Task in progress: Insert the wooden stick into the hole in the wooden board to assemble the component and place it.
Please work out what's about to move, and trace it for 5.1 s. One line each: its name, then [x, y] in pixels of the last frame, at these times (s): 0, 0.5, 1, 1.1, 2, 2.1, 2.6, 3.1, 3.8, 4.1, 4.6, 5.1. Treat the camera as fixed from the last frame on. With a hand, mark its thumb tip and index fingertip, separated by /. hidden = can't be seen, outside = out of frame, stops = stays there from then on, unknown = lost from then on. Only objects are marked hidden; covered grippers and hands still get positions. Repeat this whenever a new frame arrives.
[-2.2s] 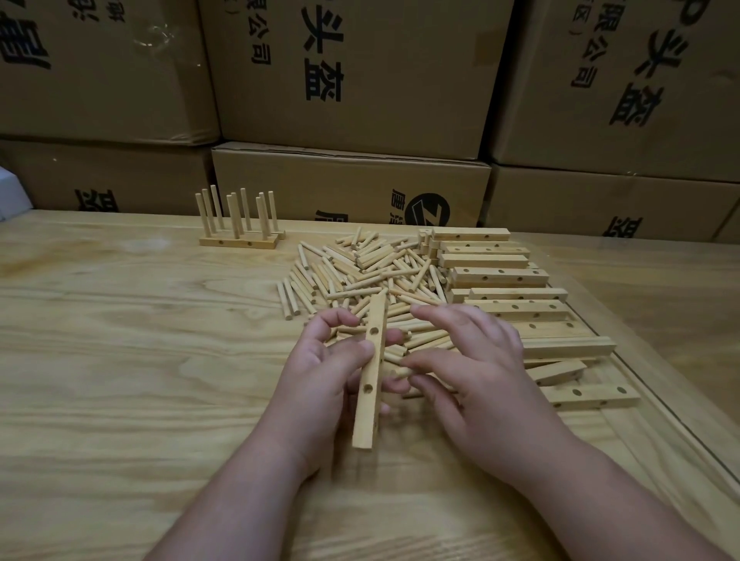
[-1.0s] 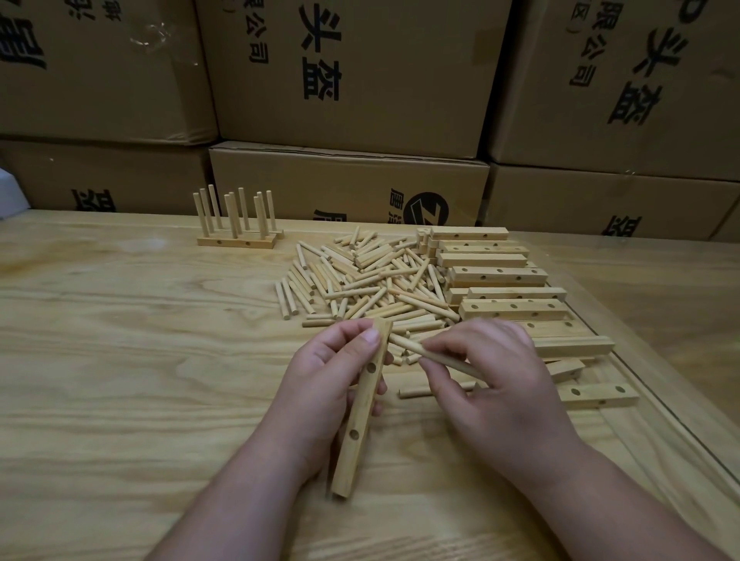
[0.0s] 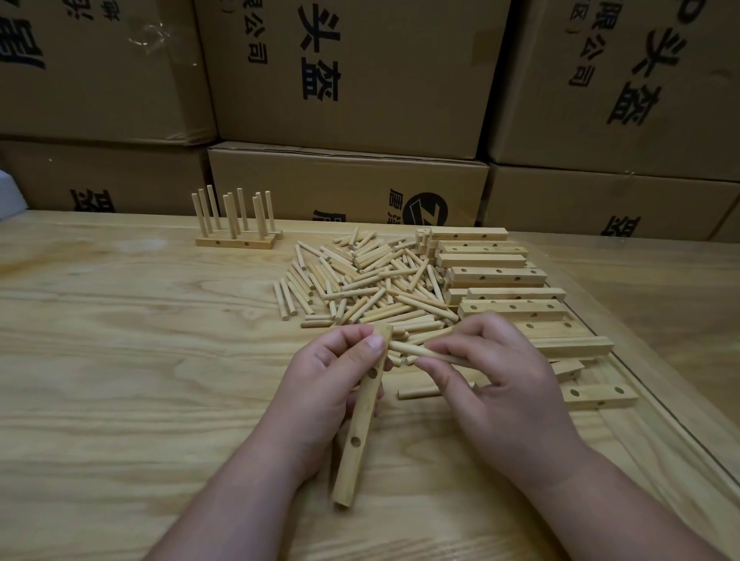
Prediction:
wooden bar with holes: [362, 414] [367, 423] [366, 418] [365, 417] [366, 417] [364, 417] [366, 411] [359, 371] [349, 357] [359, 358] [358, 361] [364, 358]
wooden stick: [434, 355] [435, 354] [434, 353] [433, 353] [429, 351] [426, 353] [430, 352] [428, 324] [411, 298] [424, 303] stops
wooden stick: [435, 391] [435, 391] [435, 391] [435, 391] [435, 391] [435, 391] [435, 391] [435, 391] [421, 356] [411, 363] [411, 366] [415, 355]
left hand: [382, 342]/[392, 335] [387, 344]/[392, 337] [382, 341]/[390, 332] [382, 340]/[390, 331] [379, 341]/[385, 335] [378, 340]/[384, 333] [396, 343]/[390, 339] [369, 329]/[389, 349] [344, 323]/[376, 336] [358, 329]/[383, 336] [355, 329]/[389, 335] [363, 327]/[390, 332]
right hand: [423, 357]/[427, 343] [427, 352]/[430, 344] [420, 361]/[428, 344] [424, 361]/[428, 350] [425, 356]/[422, 343] [424, 360]/[418, 349] [429, 357]/[421, 353] [437, 338]/[442, 313] [423, 365]/[418, 352] [415, 370]/[400, 351] [419, 372]/[401, 349] [432, 359]/[416, 340]

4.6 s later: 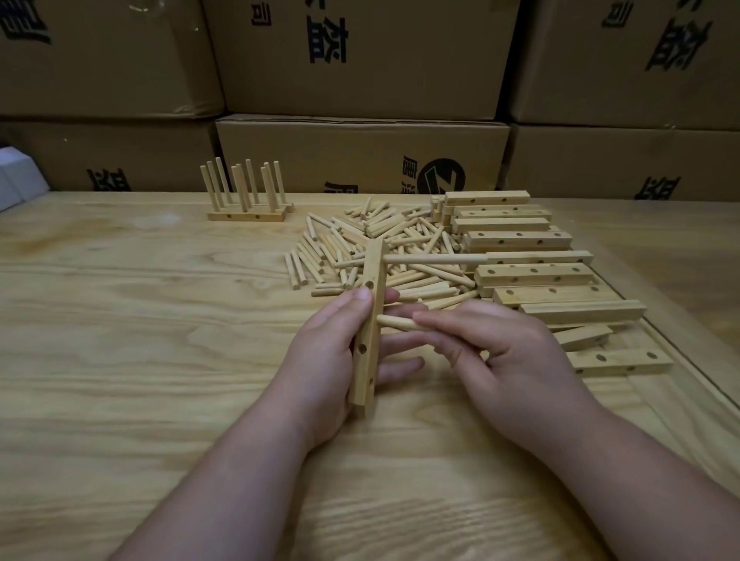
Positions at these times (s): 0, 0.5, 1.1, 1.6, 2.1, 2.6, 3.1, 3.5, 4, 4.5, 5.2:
wooden bar with holes: [368, 324] [374, 321] [365, 317] [360, 317] [319, 309] [324, 306] [327, 308] [337, 308] [345, 308] [350, 309] [355, 308]
wooden stick: [434, 259] [437, 259] [415, 251] [409, 251] [327, 228] [338, 228] [346, 230] [374, 235] [393, 238] [400, 241] [406, 237]
wooden stick: [422, 327] [427, 316] [416, 304] [409, 304] [349, 269] [360, 271] [366, 275] [387, 289] [398, 298] [403, 299] [409, 297]
wooden stick: hidden hidden hidden hidden hidden [406, 347] [406, 375] [394, 353] [397, 358] [400, 359] [408, 361]
left hand: [364, 291]/[400, 297] [372, 289]/[402, 295] [356, 285]/[388, 289] [354, 285]/[383, 290] [300, 278]/[339, 273] [306, 278]/[345, 276] [311, 277]/[347, 276] [327, 277]/[361, 279] [337, 276]/[366, 277] [343, 276]/[370, 277] [343, 275]/[377, 276]
right hand: [431, 333]/[411, 309] [444, 319]/[427, 299] [464, 303]/[456, 287] [457, 304]/[447, 319] [431, 347]/[399, 324] [428, 351]/[407, 339] [413, 366]/[408, 365] [409, 356]/[394, 348] [408, 358]/[393, 353] [404, 358]/[386, 355] [400, 371]/[376, 361]

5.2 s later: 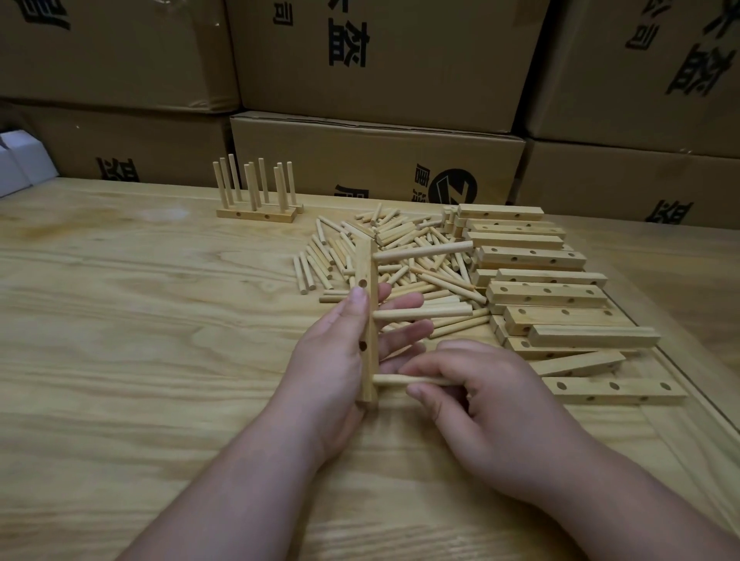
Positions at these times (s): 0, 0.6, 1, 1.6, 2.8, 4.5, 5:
wooden bar with holes: [367, 320] [371, 322] [372, 325] [375, 322] [360, 314] [243, 218] [246, 219]
wooden stick: [423, 251] [429, 255] [418, 255] [402, 236] [368, 223] [212, 187] [214, 187]
wooden stick: [422, 312] [427, 316] [425, 313] [426, 296] [405, 276] [244, 192] [245, 191]
wooden stick: [420, 381] [422, 383] [428, 375] [452, 352] [441, 326] [274, 195] [275, 193]
left hand: [357, 286]/[390, 289] [362, 288]/[395, 290] [355, 294]/[390, 293] [356, 295]/[388, 283] [338, 292]/[367, 274] [271, 295]/[305, 290] unknown
right hand: [411, 390]/[387, 378] [411, 390]/[386, 378] [413, 381]/[411, 339] [410, 373]/[412, 367] [389, 388]/[389, 362] [268, 217]/[282, 222] unknown

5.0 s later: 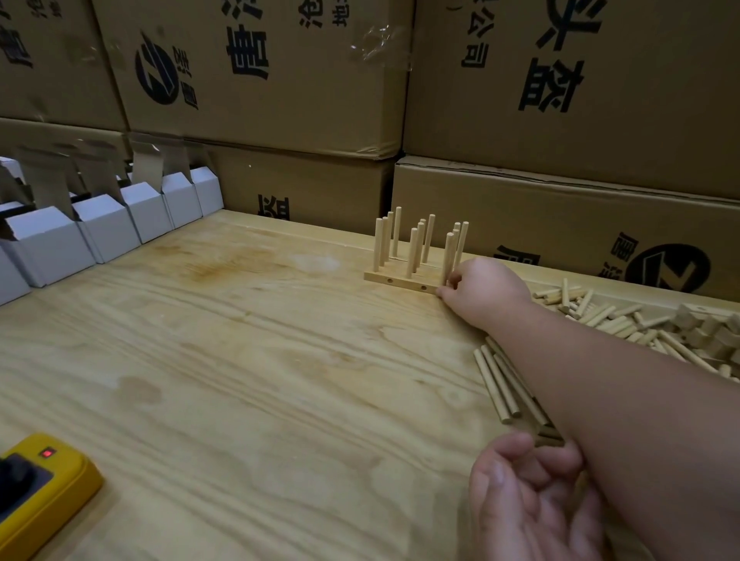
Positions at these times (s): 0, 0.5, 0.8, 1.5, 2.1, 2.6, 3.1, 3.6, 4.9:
wooden bar with holes: hidden hidden hidden outside outside [609, 527] [602, 544] [588, 540] outside

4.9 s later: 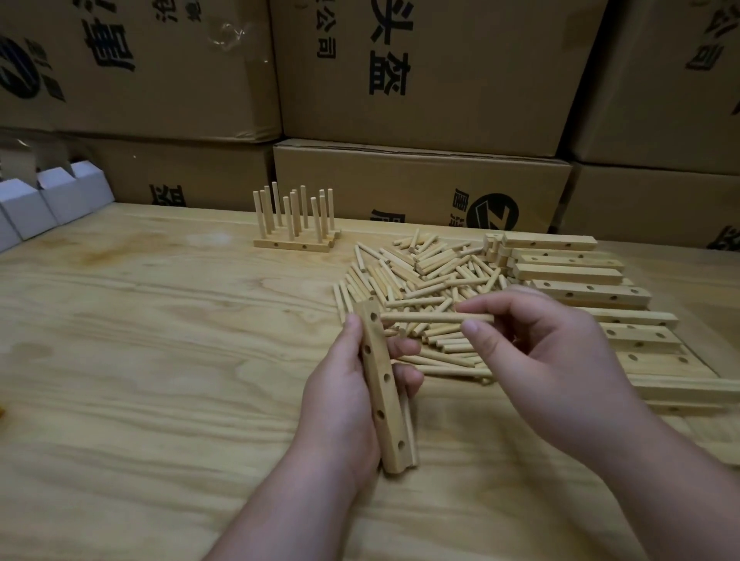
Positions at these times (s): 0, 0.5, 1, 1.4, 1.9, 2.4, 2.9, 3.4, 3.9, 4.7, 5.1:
wooden bar with holes: [383, 387] [388, 393] [414, 408] [413, 409] [408, 392] [418, 376] [387, 382] [395, 390] [404, 394] [349, 368] [345, 367]
wooden stick: [437, 317] [444, 320] [463, 321] [461, 324] [414, 291] [388, 269] [402, 297] [415, 306] [423, 305] [345, 281] [352, 282]
wooden stick: [409, 428] [409, 428] hidden hidden hidden hidden [450, 342] [448, 369] [447, 366] [379, 326] [382, 330]
wooden stick: hidden hidden hidden hidden hidden hidden hidden hidden hidden [427, 373] [424, 395]
left hand: [358, 309]/[397, 317] [381, 311]/[408, 322] [404, 323]/[437, 336] [409, 327]/[431, 347] [374, 313]/[411, 321] [364, 308]/[403, 310] [357, 305]/[395, 315] [368, 310]/[407, 321] [378, 326]/[412, 324] [314, 313]/[347, 301] [308, 309]/[355, 311]
right hand: [462, 328]/[454, 314] [463, 330]/[454, 322] [482, 316]/[471, 316] [480, 319]/[470, 321] [481, 295]/[466, 290] [418, 375]/[428, 412] [448, 341]/[436, 337] [434, 366]/[420, 374] [427, 353]/[432, 329] [434, 371]/[432, 368] [419, 402]/[410, 397]

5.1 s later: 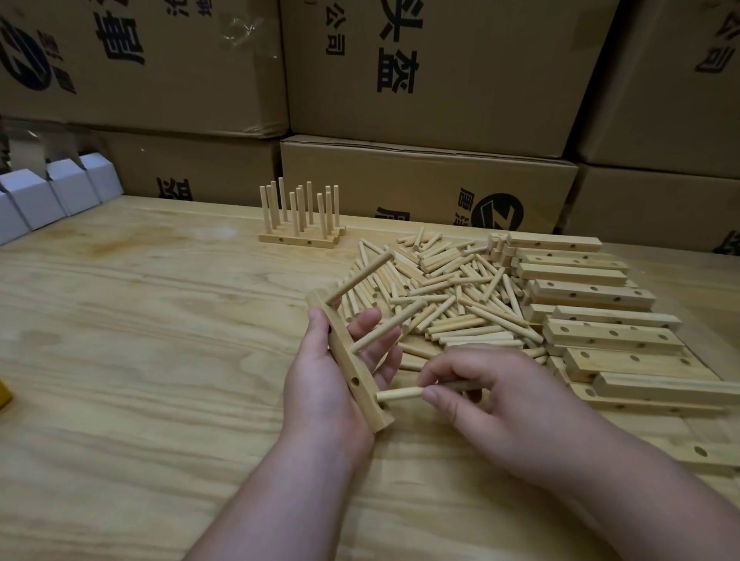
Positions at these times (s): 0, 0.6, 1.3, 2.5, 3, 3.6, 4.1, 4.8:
wooden bar with holes: [349, 361] [350, 362] [359, 358] hidden hidden hidden hidden [302, 250]
wooden stick: [358, 278] [357, 279] [371, 275] hidden hidden hidden hidden [271, 220]
wooden stick: [387, 325] [385, 327] [403, 324] hidden hidden hidden hidden [302, 223]
wooden stick: [428, 390] [429, 399] [435, 383] hidden hidden hidden hidden [333, 225]
right hand: [422, 397]/[414, 392] [423, 403]/[412, 404] [408, 391]/[423, 325] unknown

